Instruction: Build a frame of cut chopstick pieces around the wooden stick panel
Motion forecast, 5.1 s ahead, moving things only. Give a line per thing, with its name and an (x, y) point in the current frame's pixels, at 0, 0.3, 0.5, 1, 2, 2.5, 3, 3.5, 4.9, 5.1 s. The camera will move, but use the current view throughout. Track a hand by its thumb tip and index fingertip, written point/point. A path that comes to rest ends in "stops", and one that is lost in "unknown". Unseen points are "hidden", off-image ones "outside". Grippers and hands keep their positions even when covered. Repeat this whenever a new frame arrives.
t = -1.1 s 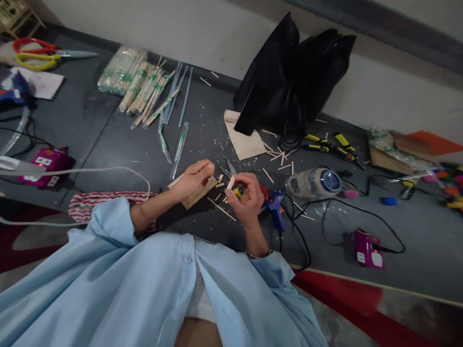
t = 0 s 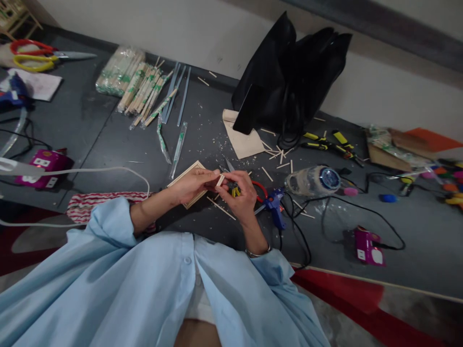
bunch of short cut chopstick pieces: (220, 181) (218, 182) (217, 182) (223, 179) (219, 181) (210, 165) (211, 165) (221, 175) stops
left hand: (223, 170)/(225, 182) (223, 174)/(223, 182) (223, 174)/(221, 181) (219, 164)/(226, 180) (220, 180)/(224, 183) (209, 166)/(216, 165) (207, 161)/(216, 165) (216, 167)/(225, 172) (221, 174)/(227, 175) (222, 174)/(228, 176)
right hand: (216, 186)/(221, 175) (214, 187)/(218, 176) (214, 187)/(217, 176) (219, 185)/(223, 173) (244, 176)/(246, 167) (248, 175)/(250, 172) (245, 171)/(248, 168) (221, 181)/(222, 171) stops

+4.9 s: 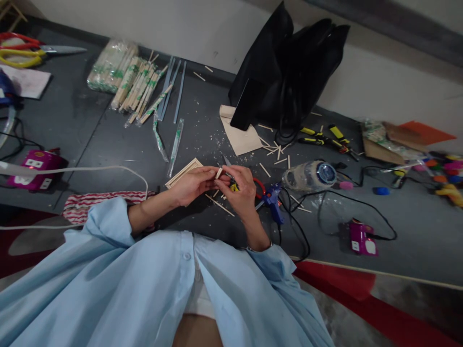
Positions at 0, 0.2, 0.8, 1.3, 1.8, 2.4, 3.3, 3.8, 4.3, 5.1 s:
bunch of short cut chopstick pieces: (218, 173) (219, 173) (219, 172) (219, 172) (218, 172) (218, 171) (221, 175) (220, 175) (219, 177) (201, 158)
left hand: (219, 171)/(225, 171) (220, 171)/(226, 173) (223, 175)/(223, 175) (221, 175)/(222, 176) (223, 175)/(222, 178) (222, 170)/(224, 175) (223, 175)/(222, 177) (225, 177)/(224, 180) (226, 179)/(224, 183) (204, 149)/(206, 154)
right hand: (217, 179)/(220, 166) (217, 179)/(219, 167) (218, 178)/(217, 167) (215, 180)/(218, 165) (216, 180)/(214, 168) (211, 182)/(218, 162) (214, 183)/(222, 162) (217, 181)/(216, 168) (216, 182)/(215, 170) (224, 171)/(214, 164)

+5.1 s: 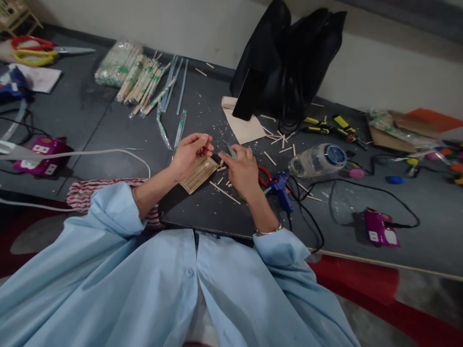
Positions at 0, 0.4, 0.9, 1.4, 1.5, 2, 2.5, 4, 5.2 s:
bunch of short cut chopstick pieces: (205, 146) (212, 144) (223, 154) (212, 142) (213, 144) (220, 153) (221, 157) (216, 161) (201, 148)
left hand: (208, 136)/(210, 141) (215, 141)/(215, 145) (227, 154)/(225, 154) (211, 140)/(216, 141) (211, 140)/(217, 142) (227, 154)/(223, 156) (226, 153)/(224, 157) (221, 141)/(224, 160) (210, 139)/(210, 139)
right hand: (228, 162)/(218, 155) (229, 154)/(228, 155) (223, 158)/(224, 163) (219, 171)/(219, 170) (219, 170)/(221, 172) (226, 156)/(229, 159) (227, 157)/(224, 162) (222, 160)/(224, 160) (224, 165)/(221, 167)

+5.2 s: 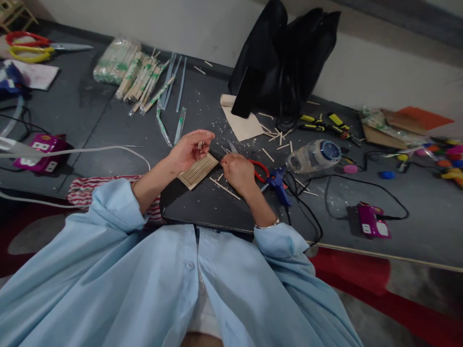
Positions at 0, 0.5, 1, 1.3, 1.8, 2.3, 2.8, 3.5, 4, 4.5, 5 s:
wooden stick panel: (197, 170) (197, 170) (197, 170) (197, 170) (197, 170) (197, 170) (194, 165) (202, 162) (208, 163) (212, 165) (212, 165)
scissors with red and yellow handles: (245, 167) (245, 167) (245, 167) (245, 167) (245, 167) (245, 167) (245, 167) (245, 167) (247, 163) (256, 162) (256, 162)
bunch of short cut chopstick pieces: (202, 145) (202, 145) (204, 140) (211, 149) (215, 157) (215, 157) (189, 125) (198, 149) (205, 151) hidden hidden
left hand: (211, 136)/(211, 135) (209, 127)/(211, 137) (198, 114)/(216, 132) (204, 122)/(221, 144) (213, 130)/(221, 154) (221, 138)/(224, 152) (202, 130)/(194, 132) (196, 151)/(196, 153) (206, 151)/(206, 153) (193, 150)/(193, 150) (195, 150)/(192, 154)
right hand: (224, 161)/(221, 164) (305, 208)/(300, 223) (269, 214)/(259, 210) (209, 163)/(217, 133) (209, 164)/(210, 144) (216, 158)/(211, 149) (211, 167)/(206, 155) (218, 167)/(222, 171) (245, 161)/(246, 155) (230, 157)/(228, 155) (234, 155)/(230, 158)

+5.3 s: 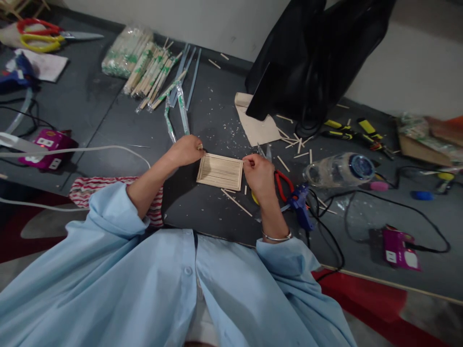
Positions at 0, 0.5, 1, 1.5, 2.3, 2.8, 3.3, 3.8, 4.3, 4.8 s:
wooden stick panel: (220, 172) (221, 171) (223, 170) (225, 158) (226, 135) (231, 123) (231, 114) (225, 112) (230, 122) (233, 132)
bunch of short cut chopstick pieces: hidden hidden hidden (197, 132) (186, 121) (183, 123) hidden hidden hidden hidden
left hand: (201, 151)/(199, 157) (204, 150)/(200, 157) (202, 150)/(200, 156) (207, 135)/(206, 141) (209, 116)/(198, 128) (202, 110)/(194, 127) (197, 103)/(187, 127) (196, 102)/(185, 126) (200, 107)/(187, 131) (205, 111)/(191, 131)
right hand: (246, 160)/(240, 162) (246, 159)/(240, 162) (248, 157)/(243, 159) (254, 150)/(251, 151) (249, 153)/(250, 142) (229, 164)/(223, 161) (244, 147)/(244, 136) (213, 197)/(206, 199) (270, 148)/(266, 149) unknown

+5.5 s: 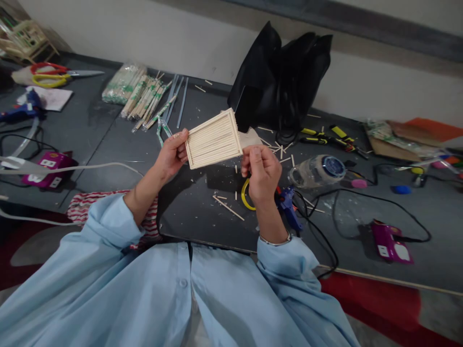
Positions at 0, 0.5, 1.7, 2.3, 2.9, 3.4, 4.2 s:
wooden stick panel: (213, 140) (211, 143) (201, 133) (202, 132) (203, 138) stops
scissors with red and yellow handles: (251, 186) (251, 186) (254, 180) (254, 166) (242, 169) (242, 170) (241, 174)
right hand: (255, 146)/(242, 154) (246, 147)/(236, 153) (253, 191)/(259, 181) (236, 172)/(249, 159) (230, 178)/(236, 163) (230, 179)/(236, 165) (229, 181)/(234, 168)

